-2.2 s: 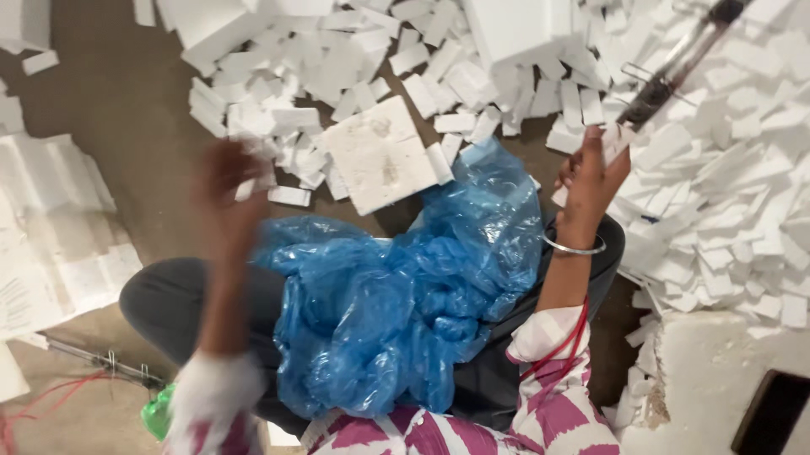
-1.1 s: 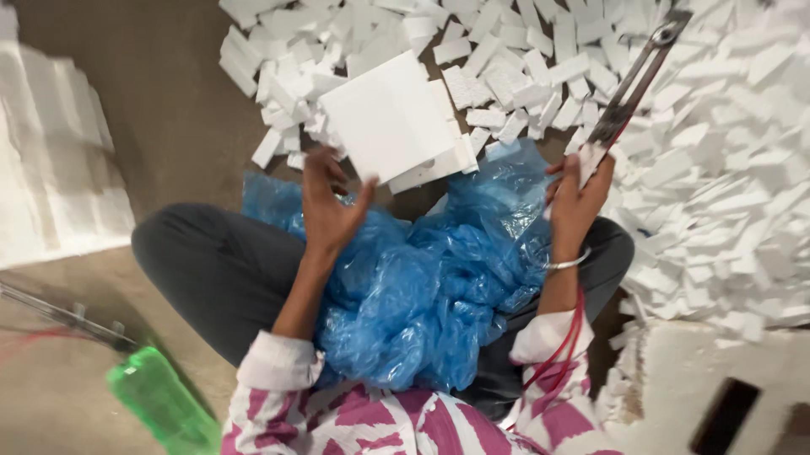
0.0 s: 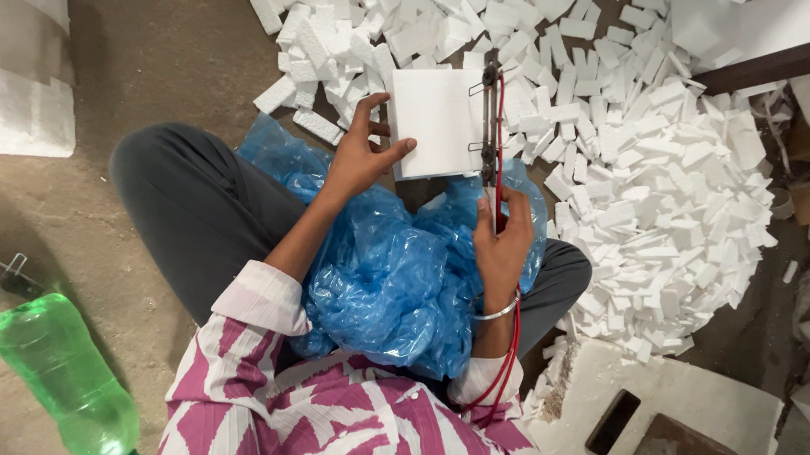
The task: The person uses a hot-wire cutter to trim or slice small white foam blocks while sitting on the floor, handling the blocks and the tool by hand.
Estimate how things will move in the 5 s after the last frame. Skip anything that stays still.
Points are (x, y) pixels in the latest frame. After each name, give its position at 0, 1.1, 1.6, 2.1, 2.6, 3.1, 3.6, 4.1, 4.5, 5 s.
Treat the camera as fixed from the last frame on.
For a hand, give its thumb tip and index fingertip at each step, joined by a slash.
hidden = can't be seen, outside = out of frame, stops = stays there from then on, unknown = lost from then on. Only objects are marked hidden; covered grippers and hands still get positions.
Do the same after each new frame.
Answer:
hot-wire cutter with red cable: (491, 139) (440, 134) (435, 132) (585, 157) (591, 138) (491, 123) (467, 129) (453, 129) (431, 128) (431, 124)
square white foam block: (438, 123) (443, 119) (441, 119) (444, 118) (432, 104) (435, 113) (428, 114) (433, 109) stops
left hand: (412, 145)/(384, 95) (409, 143)/(387, 97) (411, 143)/(387, 99) (403, 97)/(388, 62) (397, 110)/(360, 69) (398, 116)/(376, 80) (398, 118)/(374, 82) (404, 129)/(378, 83) stops
right hand: (484, 199)/(494, 193) (433, 197)/(445, 193) (428, 202)/(438, 195) (547, 191)/(553, 197) (548, 186)/(554, 191) (484, 191)/(495, 186) (465, 188)/(477, 184) (445, 189)/(456, 184) (427, 189)/(436, 184) (424, 193)/(431, 189)

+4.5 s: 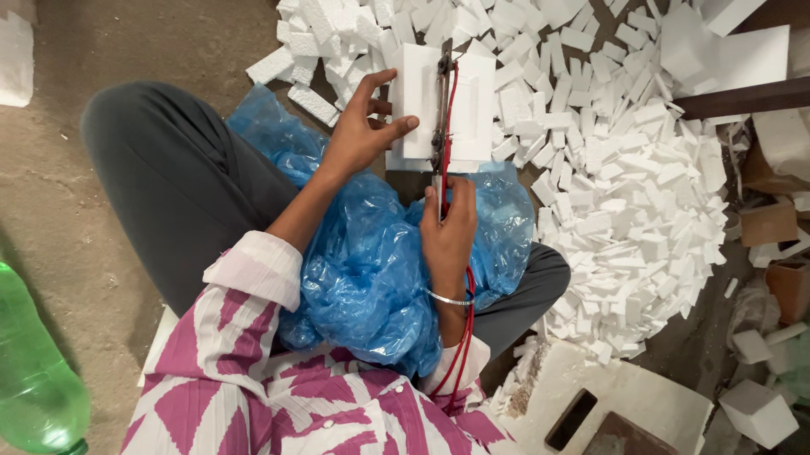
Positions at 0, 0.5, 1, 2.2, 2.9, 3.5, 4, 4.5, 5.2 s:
hot-wire cutter with red cable: (443, 124) (445, 119) (582, 166) (586, 169) (501, 151) (484, 149) (461, 145) (445, 143) (604, 149)
left hand: (417, 122)/(392, 72) (413, 119)/(387, 71) outside (409, 148)/(395, 130) (413, 154)/(395, 110) (416, 155)/(398, 112) (418, 155)/(398, 111) (419, 155)/(399, 111) (418, 117)/(413, 81)
right hand: (431, 185)/(440, 181) (429, 189)/(435, 185) (545, 193)/(548, 197) (551, 210)/(553, 213) (487, 213)/(499, 205) (468, 209)/(477, 208) (447, 209)/(454, 205) (431, 208)/(442, 205) (545, 213)/(549, 212)

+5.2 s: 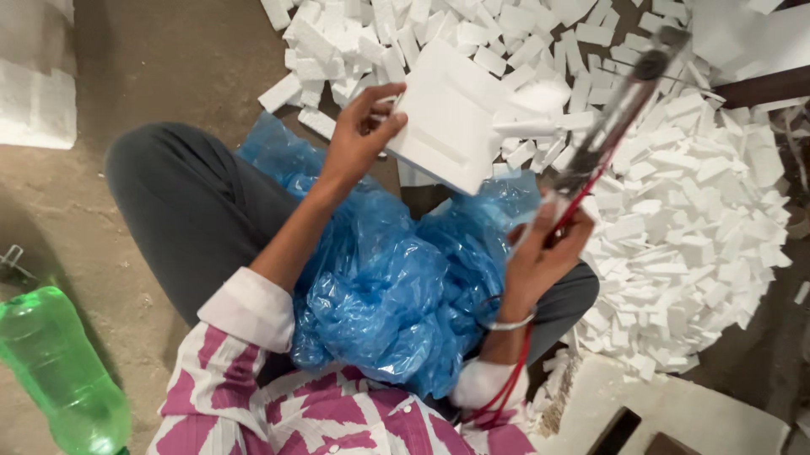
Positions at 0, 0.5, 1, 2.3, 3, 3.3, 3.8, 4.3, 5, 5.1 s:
hot-wire cutter with red cable: (607, 133) (614, 145) (549, 137) (459, 122) (429, 122) (426, 124) (577, 115) (572, 166) (657, 128) (661, 132)
square white foam block: (447, 116) (458, 114) (451, 108) (443, 104) (443, 103) (444, 102) (347, 129) hidden hidden hidden
left hand: (408, 120)/(403, 85) (402, 79)/(382, 47) (415, 117)/(383, 69) (408, 122)/(385, 83) (407, 119)/(385, 82) (407, 120)/(385, 83) (284, 132)/(280, 71) outside outside outside
right hand: (548, 207)/(554, 206) (574, 188)/(574, 192) (522, 205)/(533, 200) (450, 189)/(463, 181) (424, 189)/(436, 183) (420, 186)/(431, 178) (527, 171)/(572, 163) (556, 148)/(569, 146) (610, 145)/(616, 161) (613, 146)/(621, 160)

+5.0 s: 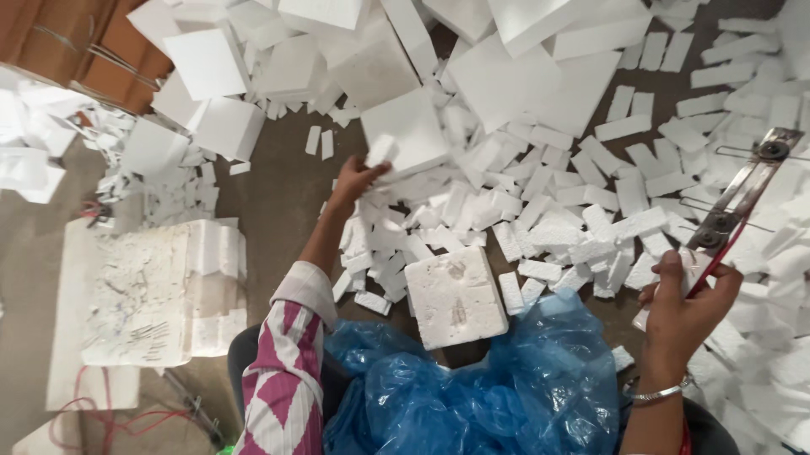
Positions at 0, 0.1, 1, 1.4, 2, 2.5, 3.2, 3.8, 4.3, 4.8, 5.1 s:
hot-wire cutter with red cable: (728, 212) (736, 216) (732, 212) (733, 209) (750, 207) (780, 226) (580, 329) (473, 326) (468, 321) (462, 328) (452, 328)
square white foam block: (405, 131) (429, 129) (266, 90) (356, 60) (288, 115) (365, 142) (439, 323) (426, 319) stops
square white foam block: (323, 10) (323, 10) (323, 10) outside (438, 196) stops
left hand: (387, 163)/(364, 159) (405, 164)/(384, 157) (295, 117)/(234, 108) (379, 106)/(335, 80) (302, 144)/(246, 118) (359, 192)/(317, 159) (415, 337)/(410, 323) (423, 337)/(408, 315) (419, 336)/(406, 313) stops
right hand: (668, 252)/(698, 265) (671, 253)/(702, 263) (669, 246)/(696, 261) (670, 244)/(699, 256) (685, 246)/(710, 250) (718, 262)/(737, 263) (572, 394)/(590, 385) (485, 404)/(495, 392) (481, 396)/(493, 378) (467, 394)/(481, 381) (457, 395)/(471, 382)

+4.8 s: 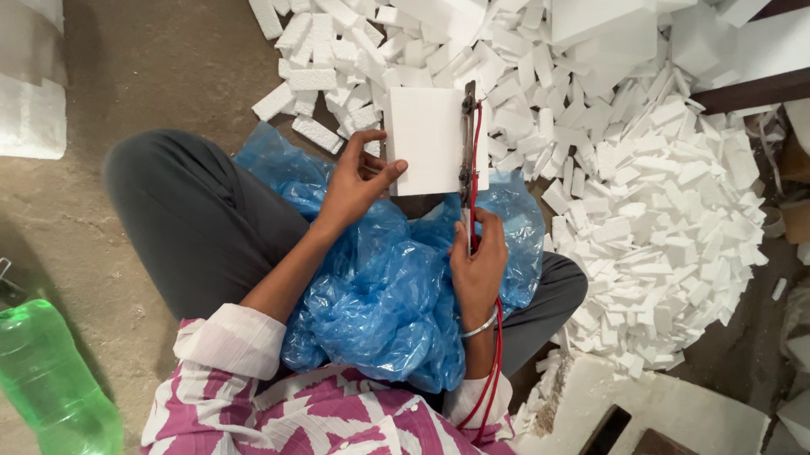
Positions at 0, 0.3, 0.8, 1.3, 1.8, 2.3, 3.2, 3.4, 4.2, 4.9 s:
hot-wire cutter with red cable: (468, 162) (457, 160) (438, 158) (424, 155) (557, 143) (586, 152) (476, 155) (467, 156) (445, 151) (422, 148)
left hand: (403, 166)/(385, 136) (404, 164)/(385, 138) (405, 165)/(386, 138) (405, 163)/(384, 136) (397, 136)/(384, 108) (385, 125)/(364, 93) (401, 144)/(371, 97) stops
right hand: (459, 220)/(469, 212) (447, 220)/(458, 212) (433, 224)/(445, 210) (423, 222)/(434, 212) (508, 212)/(525, 209) (549, 197)/(555, 198) (468, 220)/(481, 211) (461, 213)/(474, 208) (437, 214)/(450, 208) (418, 218)/(432, 207)

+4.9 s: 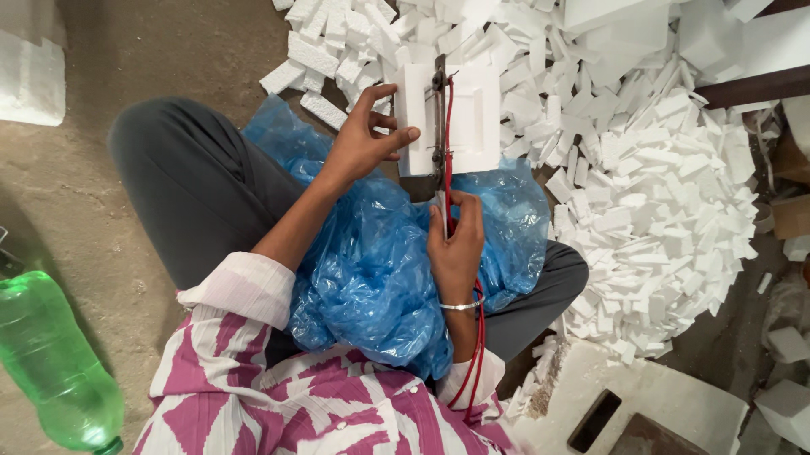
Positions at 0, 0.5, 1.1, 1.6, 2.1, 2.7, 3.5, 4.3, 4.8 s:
hot-wire cutter with red cable: (442, 136) (495, 122) (577, 170) (629, 130) (626, 156) (541, 168) (514, 160) (484, 155) (466, 151)
square white foam block: (451, 120) (431, 113) hidden hidden hidden hidden hidden hidden hidden
square white foam block: (461, 9) (461, 9) (461, 9) outside (509, 99) (494, 154) (484, 145) stops
left hand: (417, 133)/(392, 87) (396, 127)/(375, 82) outside outside (406, 110)/(377, 78) (441, 163)/(418, 119) stops
right hand: (434, 207)/(448, 197) (466, 200)/(478, 193) (584, 168)/(591, 164) (588, 163)/(595, 172) (584, 193)/(591, 198) (523, 232)/(534, 229) (506, 217)/(516, 214) (472, 216)/(485, 211) (460, 217)/(472, 212)

